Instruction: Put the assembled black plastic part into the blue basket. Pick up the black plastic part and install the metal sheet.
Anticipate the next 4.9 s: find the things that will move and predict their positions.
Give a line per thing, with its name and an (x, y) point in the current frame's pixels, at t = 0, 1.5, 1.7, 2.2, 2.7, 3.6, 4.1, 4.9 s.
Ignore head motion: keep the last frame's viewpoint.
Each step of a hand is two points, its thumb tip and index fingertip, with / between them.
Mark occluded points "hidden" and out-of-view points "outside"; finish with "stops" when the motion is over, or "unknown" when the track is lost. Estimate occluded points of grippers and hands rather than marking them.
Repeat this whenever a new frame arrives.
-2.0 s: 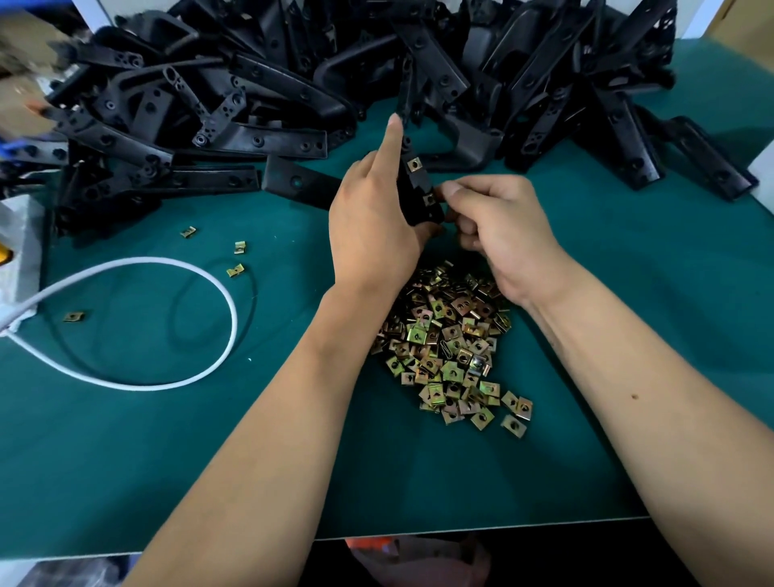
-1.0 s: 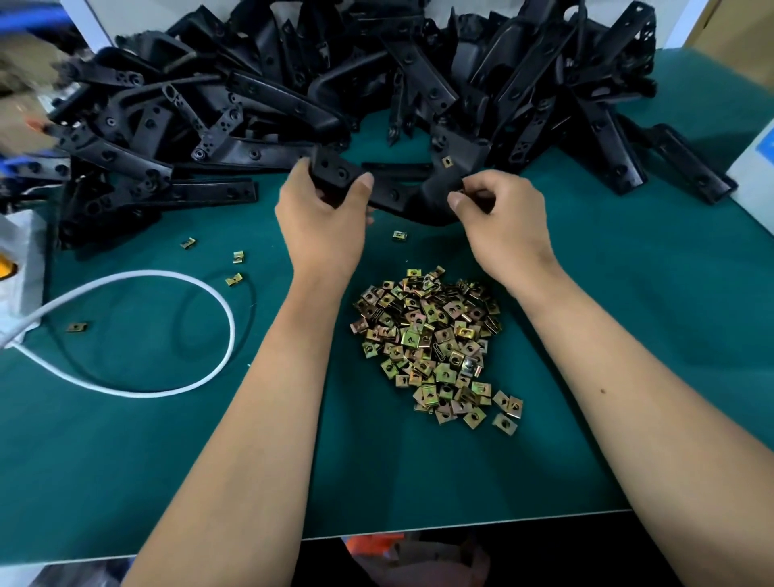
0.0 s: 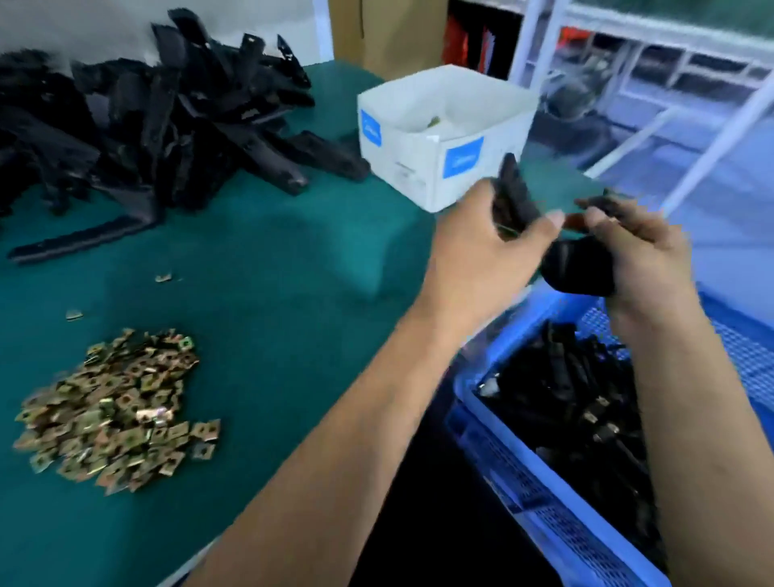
black plastic bracket: (109, 226) (109, 226) (109, 226) (135, 242) outside outside outside outside
brass metal clip: (163, 278) (163, 278) hidden hidden hidden (150, 265) (128, 245) (126, 256)
left hand: (550, 217)/(523, 222) (135, 227)/(141, 231) (2, 284)/(10, 285) outside outside (25, 284)/(11, 267) (26, 286)/(20, 270) (25, 286)/(6, 274)
right hand: (584, 216)/(577, 205) (164, 270)/(151, 258) (71, 312)/(50, 278) (26, 287)/(50, 268) outside (101, 282)/(87, 280) (81, 262)/(62, 265) (65, 272)/(63, 272)

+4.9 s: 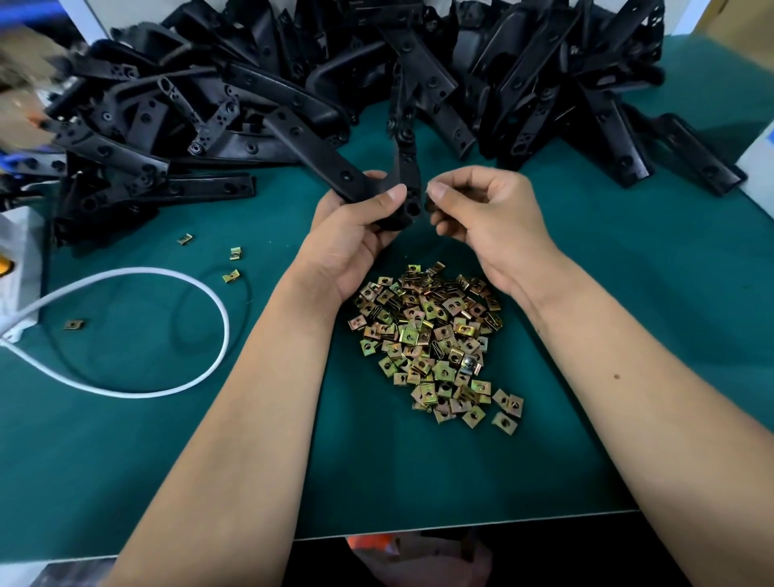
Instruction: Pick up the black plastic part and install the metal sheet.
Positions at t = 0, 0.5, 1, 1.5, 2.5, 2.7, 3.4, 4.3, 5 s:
black plastic bracket: (363, 185) (360, 186) (360, 185) (365, 187) (371, 188) (371, 188) (376, 189) (346, 199) (350, 198)
brass metal clip: (429, 191) (426, 195) (425, 195) (426, 196) (421, 204) (419, 205) (424, 211) (387, 219) (392, 224)
brass metal clip: hidden hidden hidden hidden hidden hidden hidden (453, 190) (431, 182)
left hand: (403, 195)/(390, 179) (403, 194)/(391, 177) (404, 196)/(392, 176) (404, 200)/(399, 174) (407, 205)/(404, 176) (404, 202)/(405, 171) (411, 208)/(415, 181) (391, 186)/(364, 191) (395, 189)/(377, 191)
right hand: (429, 193)/(430, 193) (431, 203)/(437, 191) (429, 204)/(440, 192) (427, 203)/(437, 182) (423, 210)/(439, 180) (423, 210)/(439, 181) (428, 217)/(433, 182) (458, 186)/(452, 195) (437, 195)/(430, 188)

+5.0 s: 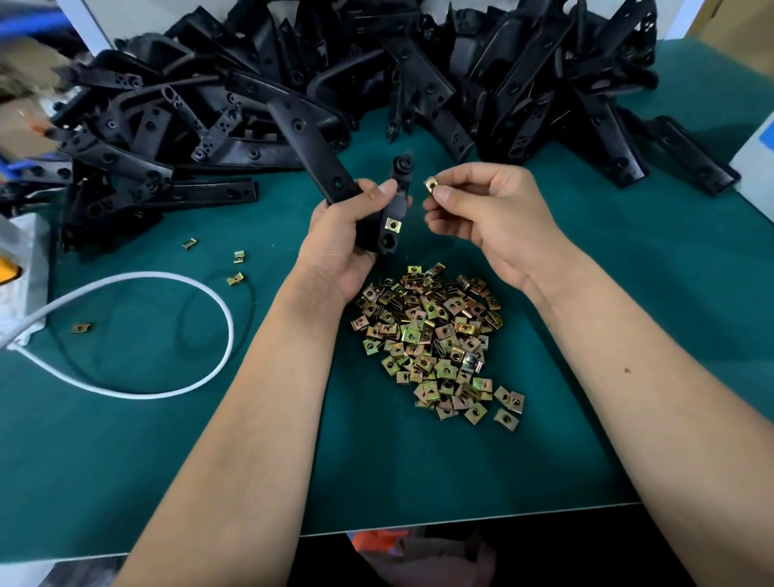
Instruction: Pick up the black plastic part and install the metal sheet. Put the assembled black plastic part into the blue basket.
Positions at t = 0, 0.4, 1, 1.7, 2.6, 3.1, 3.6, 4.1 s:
black plastic bracket: (353, 200) (358, 200) (361, 199) (362, 202) (373, 200) (566, 139) outside outside
brass metal clip: (393, 225) (396, 229) (392, 234) (399, 234) (409, 229) hidden hidden hidden
brass metal clip: (431, 184) (419, 200) (419, 207) (414, 198) (417, 191) hidden hidden hidden
left hand: (395, 192)/(378, 193) (399, 192)/(386, 196) (402, 198)/(399, 200) (404, 197)/(385, 201) (411, 191)/(389, 197) (614, 132)/(618, 137) outside outside
right hand: (436, 197)/(430, 190) (427, 211)/(421, 210) (424, 214)/(418, 216) (421, 204)/(415, 205) (423, 199)/(427, 212) (602, 151)/(585, 158) outside outside

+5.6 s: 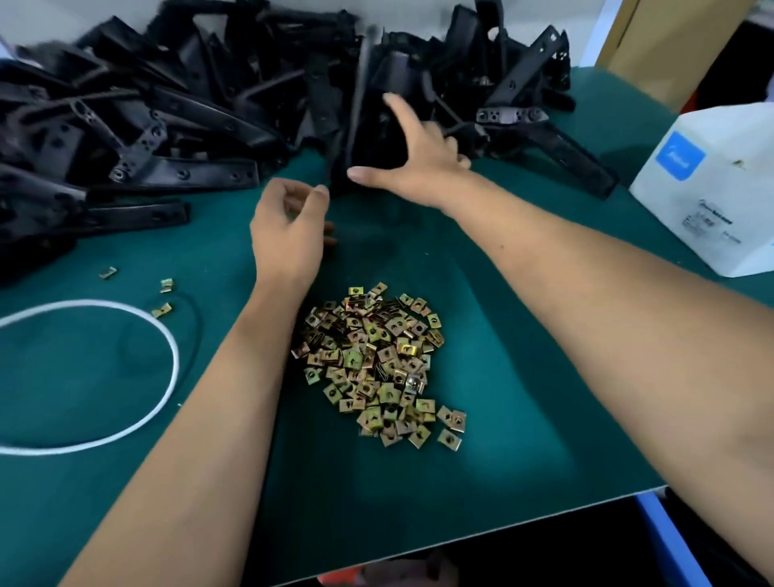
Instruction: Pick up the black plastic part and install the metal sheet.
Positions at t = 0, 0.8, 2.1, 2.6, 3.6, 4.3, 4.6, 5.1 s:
black plastic bracket: hidden hidden (382, 183) (355, 142) (243, 203) (326, 239) (336, 234) (344, 239)
brass metal clip: hidden hidden hidden hidden (370, 261) (379, 213) (365, 214) (354, 208)
left hand: (319, 186)/(318, 197) (482, 172)/(466, 145) (344, 203)/(338, 146) (307, 114)/(325, 144) (201, 185)/(206, 178) (342, 227)/(312, 203) (370, 251)/(328, 195) (381, 256)/(341, 195)
right hand: (348, 169)/(387, 97) (532, 132)/(557, 116) (406, 198)/(412, 184) (333, 166)/(328, 197) (361, 249)/(359, 245) (379, 220)/(377, 205) (368, 219)/(365, 204) (359, 212)/(356, 195)

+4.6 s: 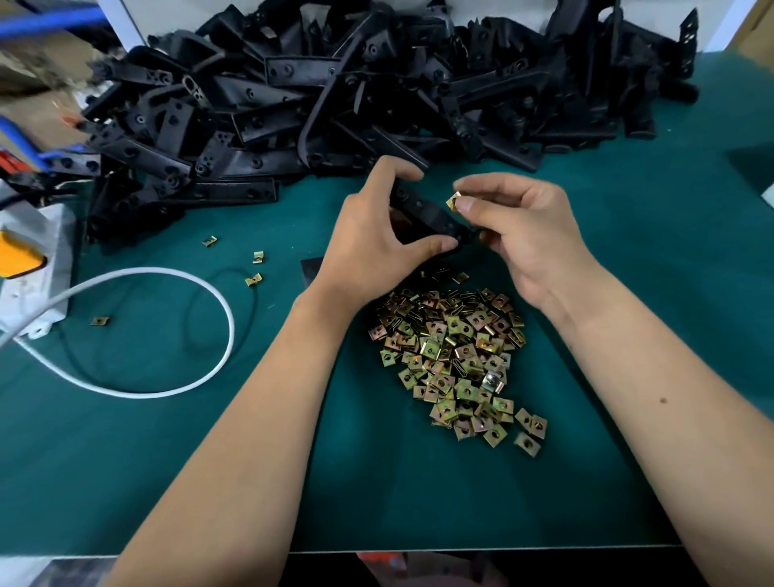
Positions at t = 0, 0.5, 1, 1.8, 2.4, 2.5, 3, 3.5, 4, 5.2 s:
black plastic bracket: (423, 220) (431, 226) (432, 230) (426, 218) (370, 170) (376, 184) (385, 205) (417, 219) (419, 217) (442, 218)
brass metal clip: (453, 202) (444, 195) (433, 209) (472, 181) (259, 267) stops
brass metal clip: hidden hidden hidden hidden hidden hidden (441, 222) (466, 191) (459, 199) (452, 196)
left hand: (456, 240)/(419, 180) (466, 246)/(433, 180) (465, 245)/(428, 190) (454, 237)/(420, 179) (399, 170)/(343, 132) (406, 189)/(358, 149) (413, 206)/(361, 169) (439, 228)/(408, 177) (439, 225)/(399, 168) (462, 228)/(432, 160)
right hand: (457, 207)/(456, 191) (450, 199)/(450, 181) (444, 203)/(434, 189) (473, 184)/(477, 171) (432, 226)/(421, 213) (429, 247)/(427, 236) (447, 221)/(443, 222) (467, 205)/(454, 180) (455, 208)/(462, 206) (458, 193)/(454, 179)

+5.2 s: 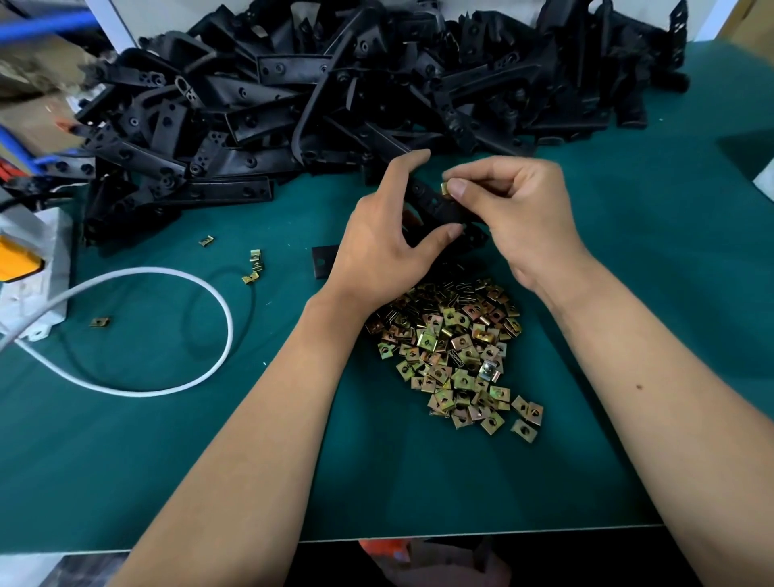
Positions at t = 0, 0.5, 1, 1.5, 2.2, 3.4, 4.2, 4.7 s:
black plastic bracket: (435, 212) (435, 211) (433, 213) (431, 215) (426, 212) (367, 195) (373, 198) (375, 200)
brass metal clip: (445, 189) (443, 193) (441, 194) (434, 197) (428, 196) (358, 179) (363, 181) (367, 182)
left hand: (456, 221)/(424, 154) (458, 221)/(422, 150) (454, 224)/(409, 137) (453, 222)/(421, 146) (448, 219)/(419, 161) (385, 188)/(350, 156) (389, 191)/(357, 157) (393, 193)/(361, 158)
right hand: (451, 186)/(446, 172) (446, 188)/(448, 179) (444, 186)/(443, 177) (438, 189)/(430, 179) (444, 191)/(428, 180) (438, 253)/(448, 253) (444, 243)/(421, 229) (443, 249)/(442, 251)

